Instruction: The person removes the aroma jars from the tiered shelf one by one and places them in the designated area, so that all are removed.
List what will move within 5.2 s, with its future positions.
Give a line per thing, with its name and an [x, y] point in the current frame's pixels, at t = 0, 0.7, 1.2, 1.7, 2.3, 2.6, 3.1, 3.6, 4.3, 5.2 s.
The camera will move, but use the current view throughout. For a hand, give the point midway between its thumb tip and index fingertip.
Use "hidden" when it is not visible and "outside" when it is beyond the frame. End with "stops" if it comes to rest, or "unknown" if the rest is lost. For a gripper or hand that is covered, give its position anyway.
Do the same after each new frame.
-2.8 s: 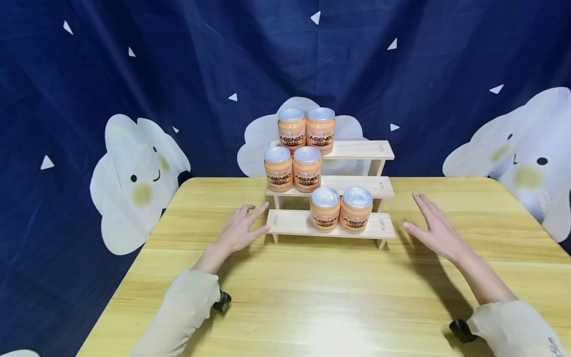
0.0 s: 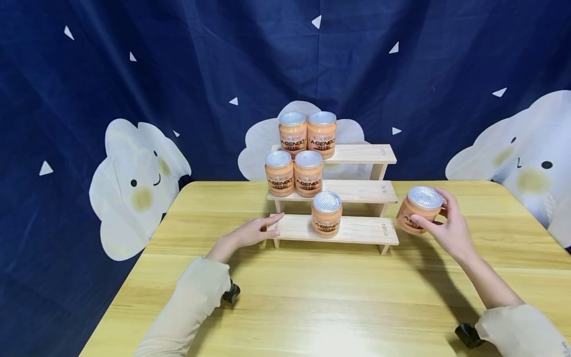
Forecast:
orange aroma jar with silver top: [419, 210] [414, 206] [407, 205] stops
right hand: [425, 204] [419, 198] [412, 197] [411, 196] [418, 194] [431, 191] [427, 187] [380, 194] [339, 206] [325, 208]

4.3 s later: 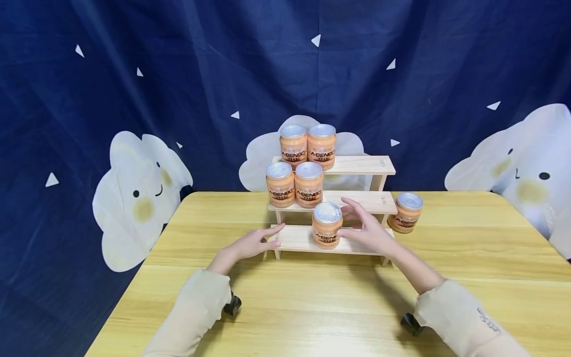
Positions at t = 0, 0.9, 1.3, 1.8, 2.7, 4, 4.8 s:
orange aroma jar with silver top: [327, 225] [327, 225] [332, 225] [362, 226] [435, 224] [435, 219] [435, 216]
right hand: [339, 215] [326, 217] [331, 219] [363, 220] [438, 216] [443, 208] [451, 199]

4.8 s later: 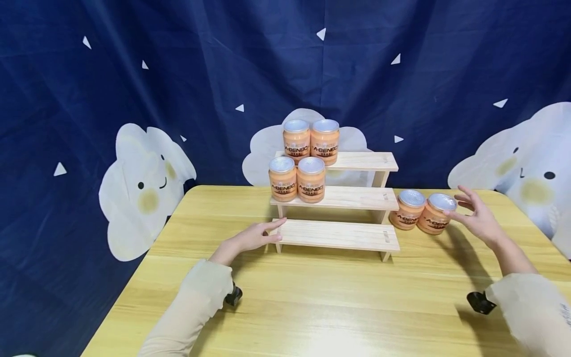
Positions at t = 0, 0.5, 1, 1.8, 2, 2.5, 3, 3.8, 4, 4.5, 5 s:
orange aroma jar with silver top: [311, 179] [311, 179] [311, 179] [311, 179] [311, 179] [311, 180] [315, 182] [371, 188] [394, 191] [446, 201] [479, 215]
right hand: [453, 197] [438, 188] [382, 189] [327, 176] [320, 173] [311, 172] [316, 174] [377, 183] [400, 185] [456, 194] [490, 206]

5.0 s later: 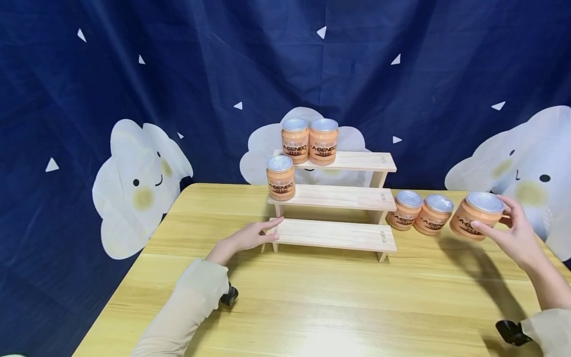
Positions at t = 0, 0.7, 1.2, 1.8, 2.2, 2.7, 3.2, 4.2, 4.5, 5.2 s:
orange aroma jar with silver top: [476, 216] [469, 227] [466, 222] [466, 218] stops
right hand: [487, 208] [481, 221] [474, 218] [470, 213] [483, 212] [476, 191] [411, 189] [307, 175] [291, 172] [279, 170]

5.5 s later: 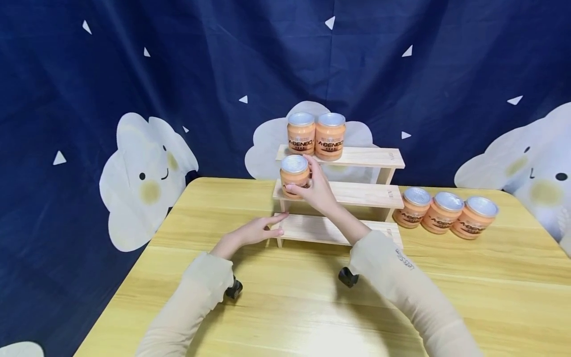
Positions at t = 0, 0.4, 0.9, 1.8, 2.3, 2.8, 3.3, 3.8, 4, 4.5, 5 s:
orange aroma jar with silver top: [294, 177] [318, 179] [352, 180] [435, 205] [431, 223] [420, 231] [420, 230] [420, 232] [417, 237] stops
right hand: [293, 170] [316, 173] [356, 174] [443, 198] [435, 216] [426, 226] [424, 226] [434, 223] [443, 218] [451, 192] [399, 163]

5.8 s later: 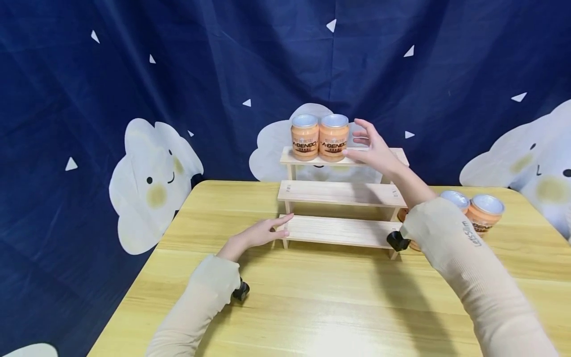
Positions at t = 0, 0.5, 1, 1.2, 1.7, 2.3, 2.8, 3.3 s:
orange aroma jar with silver top: [334, 138] [333, 138] [334, 138] [334, 138] [345, 145] [372, 164] [415, 181] [459, 195]
right hand: [349, 135] [340, 131] [335, 129] [335, 130] [348, 139] [377, 158] [423, 176] [467, 190]

